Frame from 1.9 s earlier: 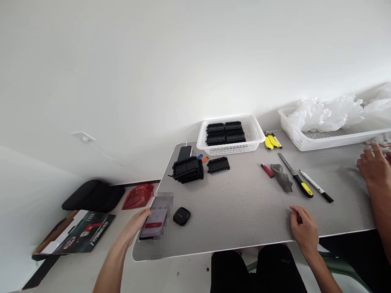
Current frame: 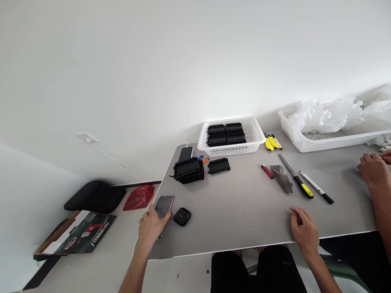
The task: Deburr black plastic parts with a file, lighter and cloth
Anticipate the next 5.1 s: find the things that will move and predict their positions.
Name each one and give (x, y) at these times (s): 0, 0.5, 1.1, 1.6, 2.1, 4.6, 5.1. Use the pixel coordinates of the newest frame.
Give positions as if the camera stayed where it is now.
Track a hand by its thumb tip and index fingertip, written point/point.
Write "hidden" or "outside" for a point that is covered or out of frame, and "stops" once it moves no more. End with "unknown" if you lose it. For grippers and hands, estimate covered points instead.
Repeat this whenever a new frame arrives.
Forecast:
black rectangular plastic part: (219, 166) (219, 166) (219, 166) (219, 166) (219, 166) (231, 176) (231, 176)
left hand: (169, 211)/(151, 205) (169, 210)/(151, 204) (170, 203)/(164, 196) (214, 179)/(214, 172) (216, 174)/(221, 171) (233, 186)/(226, 178) (233, 187)/(226, 179)

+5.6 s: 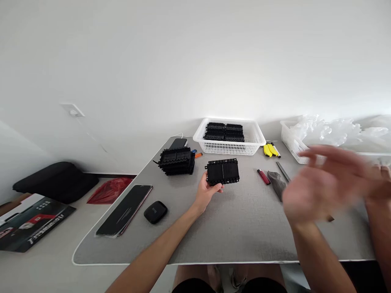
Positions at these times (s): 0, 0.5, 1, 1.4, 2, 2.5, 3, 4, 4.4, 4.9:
black rectangular plastic part: (222, 172) (226, 175) (228, 176) (228, 177) (228, 176) (230, 176) (232, 176) (230, 174) (233, 175) (233, 175)
red lighter: (263, 177) (263, 177) (263, 177) (262, 174) (259, 171) (253, 173) (254, 173) (238, 185) (227, 185) (226, 185)
left hand: (223, 184)/(217, 175) (225, 186)/(219, 175) (226, 186)/(222, 177) (227, 188)/(224, 178) (227, 188)/(223, 176) (227, 190)/(223, 177) (227, 189)/(224, 175) (228, 188)/(222, 174) (229, 189)/(224, 176) (228, 189)/(225, 177)

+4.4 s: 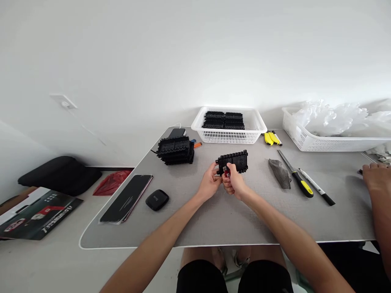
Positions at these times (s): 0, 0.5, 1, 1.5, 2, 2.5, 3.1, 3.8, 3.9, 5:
black rectangular plastic part: (233, 162) (233, 162) (232, 162) (231, 162) (231, 162) (233, 163) (233, 163) (228, 159) (223, 157) (232, 167)
red lighter: (227, 173) (226, 172) (235, 169) (248, 164) (240, 167) (231, 171) (233, 169) (255, 160) (251, 159) (252, 160)
left hand: (230, 176)/(224, 164) (228, 176)/(225, 165) (229, 175)/(224, 164) (227, 175)/(223, 162) (228, 175)/(223, 163) (230, 176)/(225, 165) (231, 176)/(225, 164) (226, 173)/(219, 161) (224, 171)/(215, 160) (231, 178)/(229, 165)
right hand: (227, 166)/(230, 179) (226, 167)/(230, 177) (235, 163)/(237, 174) (249, 159)/(250, 168) (241, 162)/(242, 171) (231, 162)/(233, 176) (234, 164)/(235, 174) (256, 151)/(251, 164) (243, 155)/(245, 163) (243, 157)/(241, 161)

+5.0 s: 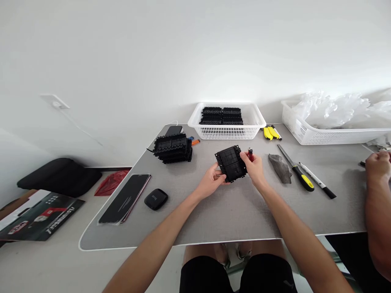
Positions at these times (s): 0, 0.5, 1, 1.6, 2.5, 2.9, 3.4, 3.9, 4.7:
black rectangular plastic part: (231, 164) (229, 160) (230, 161) (234, 162) (229, 161) (221, 156) (233, 160) (229, 159) (235, 161)
red lighter: (250, 155) (249, 159) (239, 169) (237, 170) (242, 163) (246, 158) (257, 154) (246, 160) (228, 171)
left hand: (230, 175)/(228, 162) (227, 171)/(224, 160) (227, 173)/(225, 163) (228, 175)/(230, 164) (227, 172)/(224, 160) (222, 167)/(217, 155) (226, 172)/(223, 159) (225, 171)/(221, 159) (229, 176)/(228, 162)
right hand: (241, 153)/(240, 157) (250, 149)/(246, 163) (234, 160)/(236, 170) (232, 162)/(235, 171) (241, 150)/(240, 165) (233, 160)/(239, 163) (244, 153)/(244, 152) (260, 146)/(252, 155) (224, 163)/(227, 175)

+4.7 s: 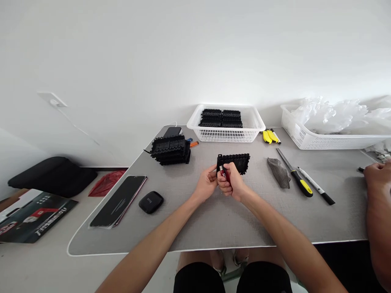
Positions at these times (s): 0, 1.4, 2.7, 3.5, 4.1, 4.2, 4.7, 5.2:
black rectangular plastic part: (233, 164) (229, 162) (229, 162) (227, 159) (234, 166) (233, 166) (232, 165) (229, 163)
red lighter: (226, 175) (241, 170) (247, 168) (250, 160) (251, 158) (251, 158) (249, 158) (246, 168)
left hand: (228, 180)/(227, 165) (226, 175)/(223, 165) (225, 175)/(222, 166) (223, 172)/(219, 161) (229, 180)/(227, 166) (229, 181)/(226, 165) (228, 179)/(226, 162) (226, 176)/(222, 164)
right hand: (223, 167)/(226, 179) (239, 159)/(240, 172) (245, 160)/(246, 168) (239, 157)/(243, 163) (244, 155)/(243, 163) (244, 155)/(242, 162) (242, 155)/(241, 162) (243, 159)/(243, 170)

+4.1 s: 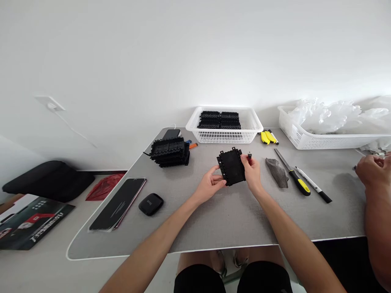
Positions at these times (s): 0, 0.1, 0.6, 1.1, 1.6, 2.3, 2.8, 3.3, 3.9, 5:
black rectangular plastic part: (232, 167) (232, 167) (231, 166) (228, 164) (232, 165) (232, 166) (227, 161) (230, 181) (232, 164) (226, 161)
red lighter: (249, 159) (249, 159) (248, 159) (245, 169) (237, 174) (241, 172) (248, 167) (243, 164) (250, 158) (247, 162)
left hand: (228, 181)/(226, 167) (228, 181)/(225, 166) (227, 180)/(225, 163) (225, 177)/(221, 165) (226, 180)/(227, 166) (226, 180)/(225, 164) (217, 175)/(216, 163) (214, 175)/(220, 168) (215, 167)/(219, 162) (218, 170)/(220, 163)
right hand: (243, 155)/(241, 163) (242, 155)/(241, 163) (240, 155)/(240, 162) (241, 159)/(242, 170) (232, 167)/(234, 176) (238, 164)/(238, 172) (247, 152)/(246, 170) (232, 164)/(241, 172) (242, 155)/(245, 163) (239, 158)/(243, 166)

